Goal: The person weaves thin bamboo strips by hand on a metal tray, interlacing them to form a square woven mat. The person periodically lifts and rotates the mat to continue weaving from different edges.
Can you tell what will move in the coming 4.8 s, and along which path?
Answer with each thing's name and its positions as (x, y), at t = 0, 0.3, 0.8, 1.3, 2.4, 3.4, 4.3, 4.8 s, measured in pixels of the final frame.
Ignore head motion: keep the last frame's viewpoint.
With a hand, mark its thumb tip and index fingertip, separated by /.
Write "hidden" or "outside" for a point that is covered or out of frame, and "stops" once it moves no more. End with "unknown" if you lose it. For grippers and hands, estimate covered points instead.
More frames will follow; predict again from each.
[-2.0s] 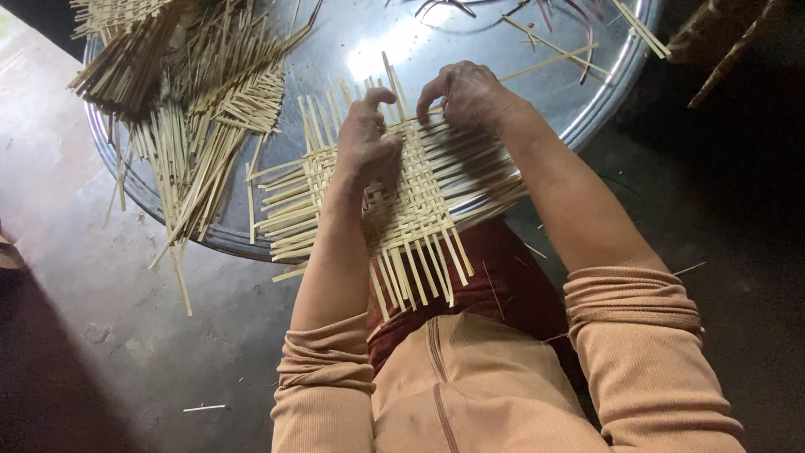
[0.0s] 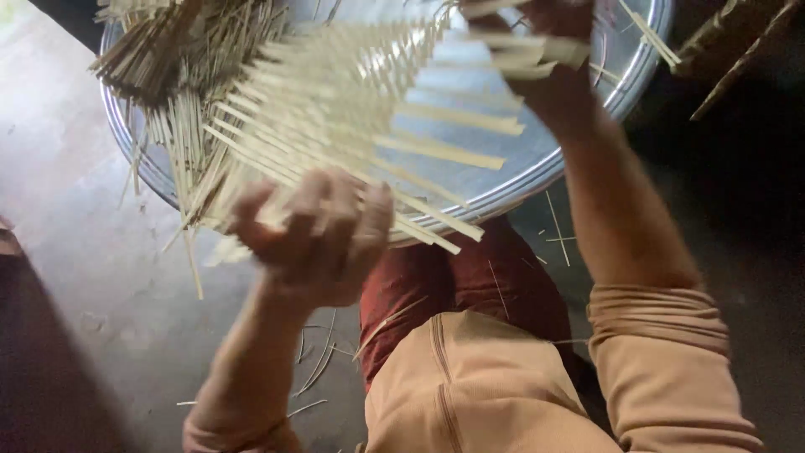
square woven bamboo mat: (333, 107) (379, 152) (412, 168) (406, 187) (405, 192) (408, 198) stops
left hand: (355, 196)/(375, 191) (425, 223)/(438, 215) (479, 219)/(483, 213) (484, 221)/(495, 222) (451, 159)/(440, 138) (442, 94)/(422, 105) (422, 130)/(412, 137) (423, 117)/(414, 129)
right hand: (464, 29)/(465, 27) (485, 86)/(483, 73) (498, 121)/(485, 95) (474, 115)/(463, 100) (453, 122)/(447, 114) (455, 119)/(458, 121) (447, 137)/(456, 138) (449, 124)/(449, 128)

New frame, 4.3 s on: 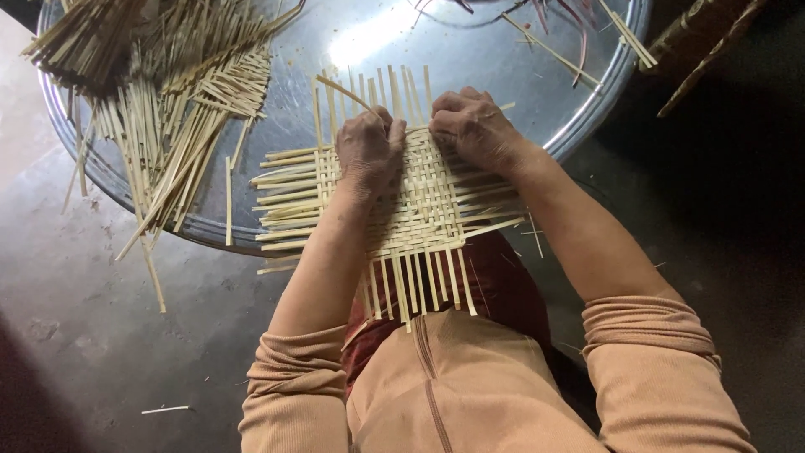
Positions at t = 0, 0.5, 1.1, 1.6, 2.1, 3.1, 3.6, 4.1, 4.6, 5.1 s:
square woven bamboo mat: (387, 196) (385, 198) (384, 212) (378, 218) stops
left hand: (403, 125)/(392, 132) (405, 112)/(395, 125) (378, 106)/(386, 108) (363, 112)/(360, 80) (359, 117)/(372, 115) (404, 107)/(403, 108) (401, 120)/(394, 115) (401, 176)/(381, 150) (403, 179)/(381, 171) (307, 175)/(291, 157)
right hand: (429, 133)/(439, 134) (431, 119)/(431, 123) (423, 127)/(423, 130) (417, 132)/(418, 133) (413, 133)/(406, 132) (423, 128)/(422, 121) (416, 155)/(418, 154) (412, 159)/(419, 158) (412, 159)/(419, 163) (416, 159)/(412, 145)

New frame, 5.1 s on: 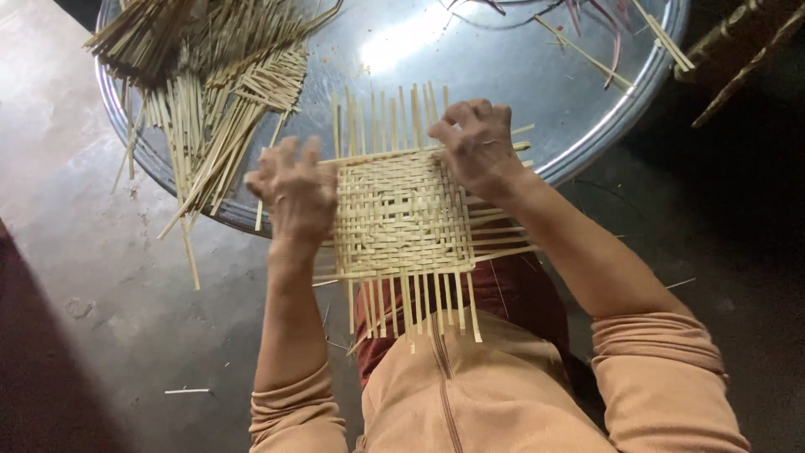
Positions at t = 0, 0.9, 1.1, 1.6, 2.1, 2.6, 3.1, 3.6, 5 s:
square woven bamboo mat: (401, 211) (422, 187) stops
left hand: (336, 164)/(322, 146) (364, 154)/(346, 122) (356, 136)/(350, 104) (415, 98)/(418, 87) (423, 96)/(431, 88) (388, 112)/(399, 108) (371, 81)/(380, 68) (361, 71)/(366, 59) (404, 88)/(406, 85)
right hand: (442, 153)/(438, 140) (434, 130)/(431, 134) (426, 120)/(428, 123) (440, 109)/(436, 107) (435, 111)/(435, 111) (430, 149)/(426, 145) (414, 150)/(411, 153) (404, 114)/(403, 116) (415, 107)/(411, 102)

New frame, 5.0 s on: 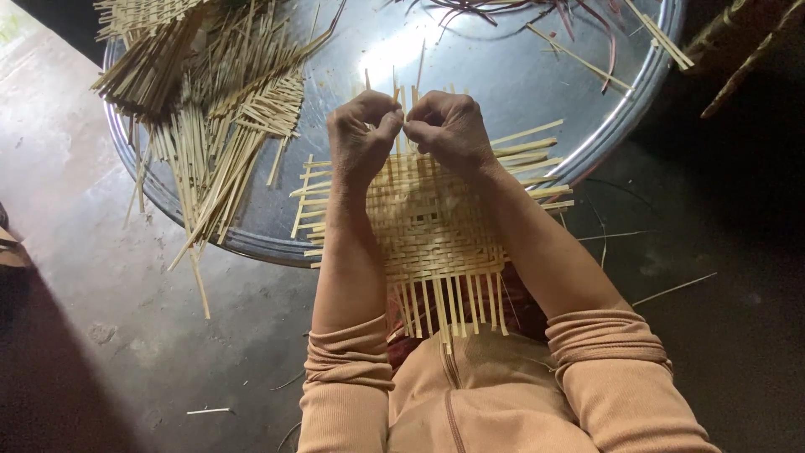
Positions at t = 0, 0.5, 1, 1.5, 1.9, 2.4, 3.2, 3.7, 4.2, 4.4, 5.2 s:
left hand: (398, 111)/(400, 108) (392, 119)/(398, 122) (370, 143)/(381, 136) (377, 177)/(374, 178) (325, 179)/(321, 172) (344, 135)/(347, 117) (357, 140)/(346, 105) (371, 155)/(370, 155) (363, 153)/(368, 152) (365, 155)/(360, 157) (345, 182)/(348, 176)
right hand: (409, 128)/(405, 124) (407, 149)/(396, 149) (418, 138)/(403, 139) (404, 166)/(401, 164) (397, 173)/(378, 169) (373, 145)/(378, 155) (372, 147)/(368, 152) (372, 151)/(371, 154) (374, 148)/(376, 150) (374, 149)/(374, 147) (381, 168)/(374, 180)

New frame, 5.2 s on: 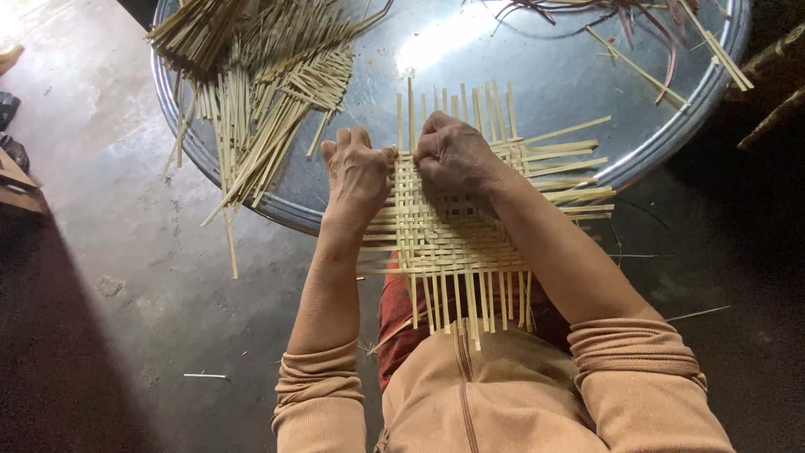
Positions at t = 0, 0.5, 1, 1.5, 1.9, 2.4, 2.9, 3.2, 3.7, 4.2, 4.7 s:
square woven bamboo mat: (460, 208) (460, 207) (468, 188) (463, 170) (455, 156) (459, 163) (462, 156) (450, 161) (435, 169) stops
left hand: (386, 167)/(389, 161) (392, 163)/(391, 164) (366, 179)/(370, 156) (357, 200)/(353, 199) (369, 213)/(378, 226) (353, 196)/(350, 196) (420, 146)/(396, 145) (405, 140)/(391, 138) (397, 136)/(391, 144) (409, 140)/(394, 143) (406, 142)/(395, 139)
right hand: (426, 157)/(418, 168) (426, 161)/(419, 166) (513, 126)/(503, 112) (525, 117)/(521, 103) (528, 103)/(530, 99) (526, 114)/(525, 108) (526, 100)/(526, 96) (522, 113)/(521, 109) (495, 163)/(494, 141) (493, 158)/(491, 142) (498, 155)/(492, 140)

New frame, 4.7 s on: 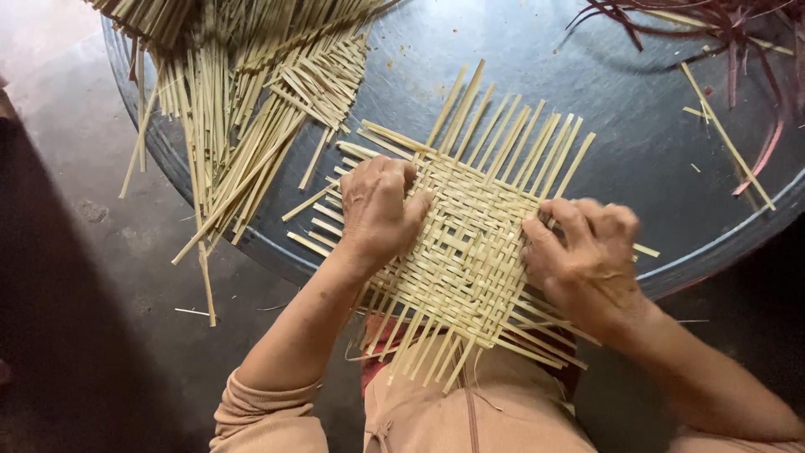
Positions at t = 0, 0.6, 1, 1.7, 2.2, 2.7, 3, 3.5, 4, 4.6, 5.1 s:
square woven bamboo mat: (455, 237) (449, 236) (448, 234) (454, 243) (464, 247) (467, 247) (468, 247) (468, 246) (467, 245) (469, 244) (382, 125)
left hand: (424, 193)/(411, 186) (421, 190)/(399, 182) (422, 189)/(400, 181) (378, 192)/(372, 177) (417, 237)/(394, 216) (431, 226)/(404, 205) (428, 224)/(401, 211) (431, 228)/(406, 205) (420, 221)/(399, 205) (401, 225)/(392, 208) (262, 210)/(98, 129)
right hand: (532, 241)/(529, 224) (444, 168)/(422, 147) (444, 167)/(431, 135) (439, 132)/(428, 129) (458, 157)/(444, 145) (455, 179)/(433, 178) (450, 185)/(431, 180) (449, 172)/(434, 177) (447, 174)/(432, 178) (453, 124)/(421, 124) unknown

